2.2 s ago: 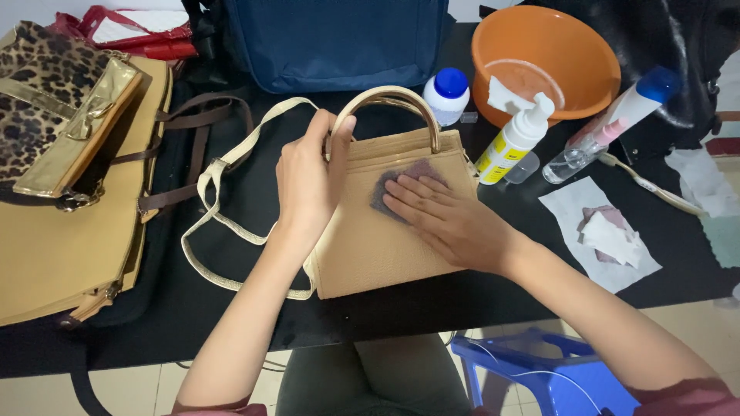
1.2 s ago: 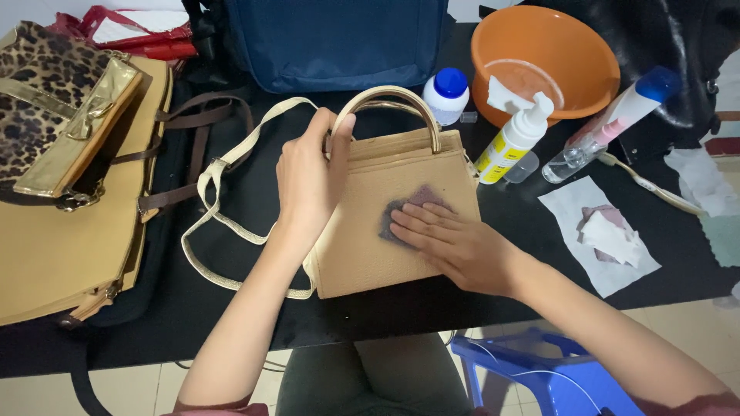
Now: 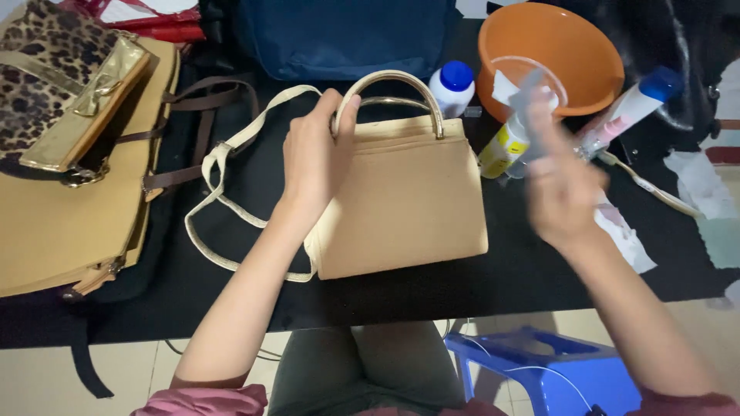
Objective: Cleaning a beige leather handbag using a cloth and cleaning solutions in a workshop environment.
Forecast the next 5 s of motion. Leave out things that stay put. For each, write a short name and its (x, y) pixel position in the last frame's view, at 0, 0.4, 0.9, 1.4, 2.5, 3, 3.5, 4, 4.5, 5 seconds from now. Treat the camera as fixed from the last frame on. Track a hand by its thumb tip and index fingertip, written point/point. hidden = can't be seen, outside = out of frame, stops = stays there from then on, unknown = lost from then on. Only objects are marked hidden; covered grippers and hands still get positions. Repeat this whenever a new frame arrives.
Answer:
beige leather handbag: (399, 198) (396, 196) (395, 195) (393, 196) (386, 206) (397, 207) (397, 201) stops
gray-purple cleaning cloth: (528, 104) (438, 156) (444, 188) (449, 216) (440, 138) (356, 217) (422, 171) (402, 244) (398, 189) (463, 175)
left hand: (353, 101)/(346, 129) (350, 102)/(347, 128) (354, 99)/(351, 125) (353, 98)/(351, 124) (325, 127)/(331, 139) (334, 129)/(340, 140) (333, 130)/(338, 136) (331, 127)/(338, 140) (341, 124)/(348, 140) (340, 123)/(352, 137)
right hand: (540, 156)/(531, 107) (441, 191)/(420, 159) (448, 216)/(425, 196) (454, 243)/(431, 226) (448, 153)/(449, 125) (341, 245)/(330, 210) (400, 195)/(403, 154) (394, 276)/(373, 247) (381, 217)/(371, 178) (456, 204)/(451, 167)

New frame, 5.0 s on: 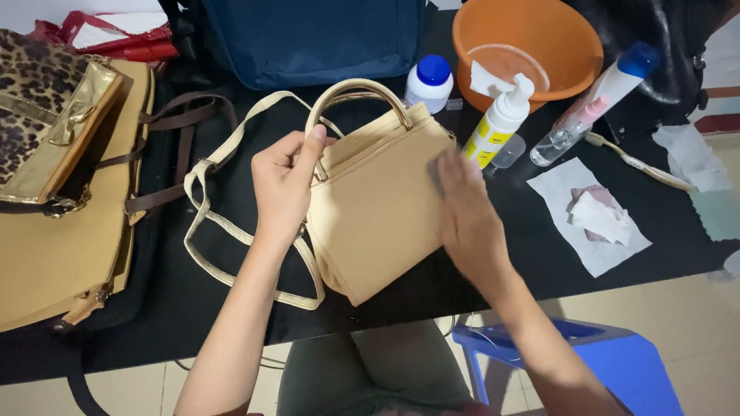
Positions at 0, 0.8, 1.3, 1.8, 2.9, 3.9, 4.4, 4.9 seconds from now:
beige leather handbag: (385, 202) (385, 200) (390, 198) (391, 203) (400, 208) (393, 210) (400, 211) (400, 209)
gray-purple cleaning cloth: (446, 171) (428, 173) (355, 212) (388, 161) (378, 268) (457, 152) (418, 214) (366, 225)
left hand: (316, 130)/(331, 143) (300, 135)/(315, 149) (298, 138)/(313, 153) (309, 143)/(319, 158) (328, 139)/(333, 170) (330, 141)/(331, 175) (334, 141)/(337, 172) (329, 139)/(335, 166)
right hand: (442, 201)/(433, 164) (434, 200)/(413, 166) (324, 264)/(316, 213) (359, 204)/(352, 159) (363, 327)/(352, 274) (425, 193)/(428, 142) (396, 273)/(387, 214) (334, 295)/(339, 214)

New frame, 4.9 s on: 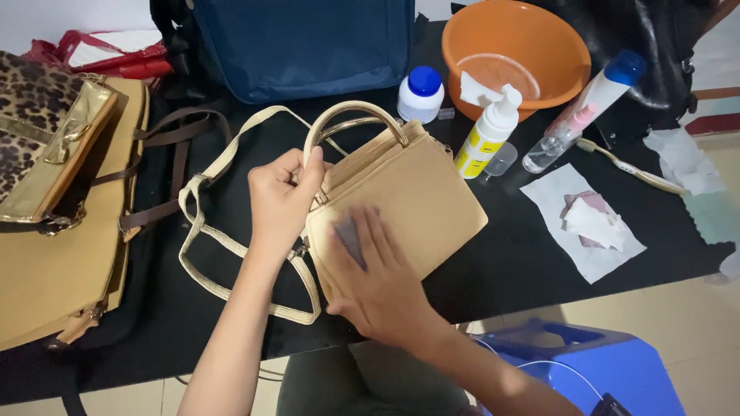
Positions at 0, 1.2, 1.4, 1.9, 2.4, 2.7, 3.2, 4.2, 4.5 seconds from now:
gray-purple cleaning cloth: (357, 237) (467, 188) (383, 216) (465, 193) (374, 256) (434, 181) (338, 229) (410, 259) (479, 203)
left hand: (318, 152)/(325, 178) (311, 147)/(325, 166) (313, 145)/(327, 167) (307, 145)/(319, 164) (315, 144)/(325, 165) (316, 146)/(322, 172) (306, 144)/(316, 166) (310, 148)/(321, 175) (303, 146)/(303, 181)
right hand: (326, 308)/(330, 226) (436, 227)/(440, 187) (353, 294)/(361, 213) (432, 244)/(436, 192) (350, 363)/(337, 259) (401, 241)/(410, 173) (304, 327)/(309, 221) (395, 329)/(386, 258) (448, 261)/(469, 190)

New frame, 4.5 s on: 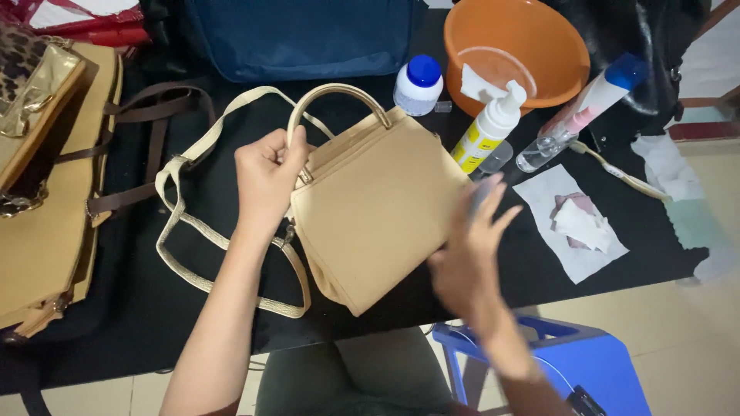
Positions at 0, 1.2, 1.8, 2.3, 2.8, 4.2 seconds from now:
beige leather handbag: (377, 209) (354, 191) (354, 191) (342, 180) (305, 162) (345, 194)
gray-purple cleaning cloth: (478, 199) (619, 206) (560, 200) stops
clear spray bottle with pink nozzle: (550, 142) (550, 142) (550, 142) (550, 142) (550, 142) (573, 210)
left hand: (300, 130)/(299, 168) (203, 248)/(190, 216) (348, 281)/(265, 230) (271, 191)/(233, 172) (223, 171)/(211, 190) (292, 280)/(274, 196)
right hand: (443, 256)/(469, 186) (626, 199)/(615, 205) (484, 193)/(488, 165) (425, 154)/(434, 138) (620, 163)/(635, 143) (616, 177)/(588, 167)

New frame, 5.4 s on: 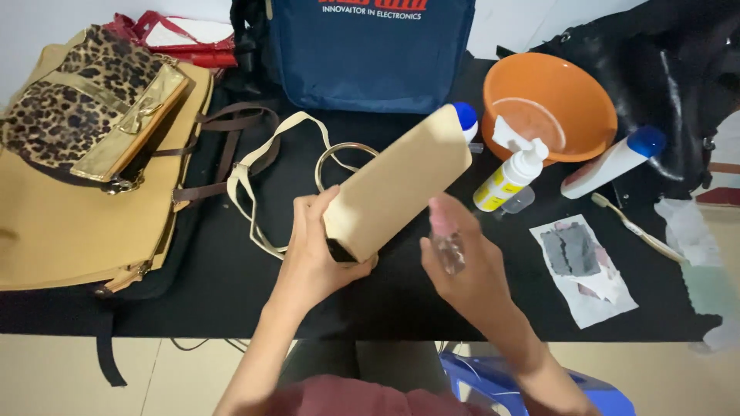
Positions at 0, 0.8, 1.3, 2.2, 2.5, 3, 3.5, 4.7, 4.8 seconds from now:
beige leather handbag: (397, 185) (390, 179) (389, 180) (388, 179) (388, 180) (386, 176) stops
clear spray bottle with pink nozzle: (446, 240) (424, 236) (422, 236) (486, 200) (490, 200) (488, 215) (473, 223) (419, 235) (427, 223)
left hand: (368, 265)/(336, 188) (365, 262)/(325, 180) (367, 263)/(322, 181) (367, 262)/(320, 182) (367, 261)/(320, 183) (367, 256)/(318, 178) stops
right hand: (427, 244)/(443, 196) (405, 238)/(408, 202) (402, 238)/(404, 199) (462, 183)/(484, 137) (472, 176)/(495, 139) (465, 196)/(485, 163) (447, 206)/(467, 167) (392, 231)/(401, 207) (402, 217)/(412, 195)

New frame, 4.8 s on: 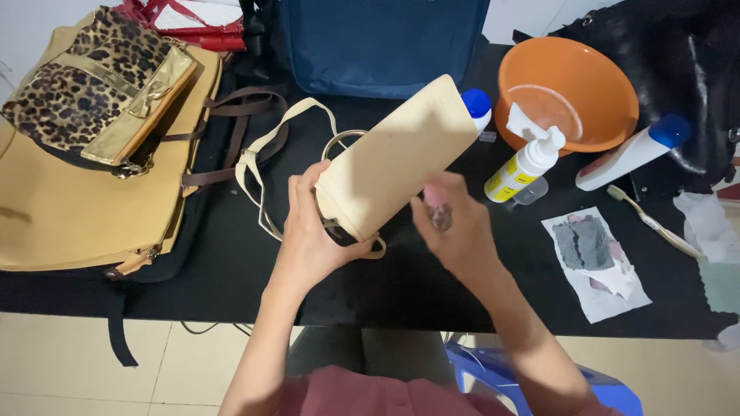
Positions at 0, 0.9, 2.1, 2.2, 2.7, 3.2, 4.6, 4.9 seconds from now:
clear spray bottle with pink nozzle: (438, 209) (589, 221) (556, 225) stops
small white wipe: (614, 275) hidden (702, 254) (701, 243) (468, 117) (370, 154) (405, 130) (351, 194)
left hand: (376, 242)/(325, 159) (377, 248)/(332, 173) (370, 255)/(326, 175) (368, 254)/(326, 177) (373, 249)/(323, 167) (360, 241)/(323, 166) (368, 244)/(328, 164) (371, 249)/(322, 162)
right hand: (413, 203)/(424, 179) (621, 209)/(642, 196) (734, 262)/(736, 264) (730, 251)/outside (467, 176)/(459, 157) (324, 236)/(343, 158) (386, 211)/(384, 140) (358, 294)/(334, 215)

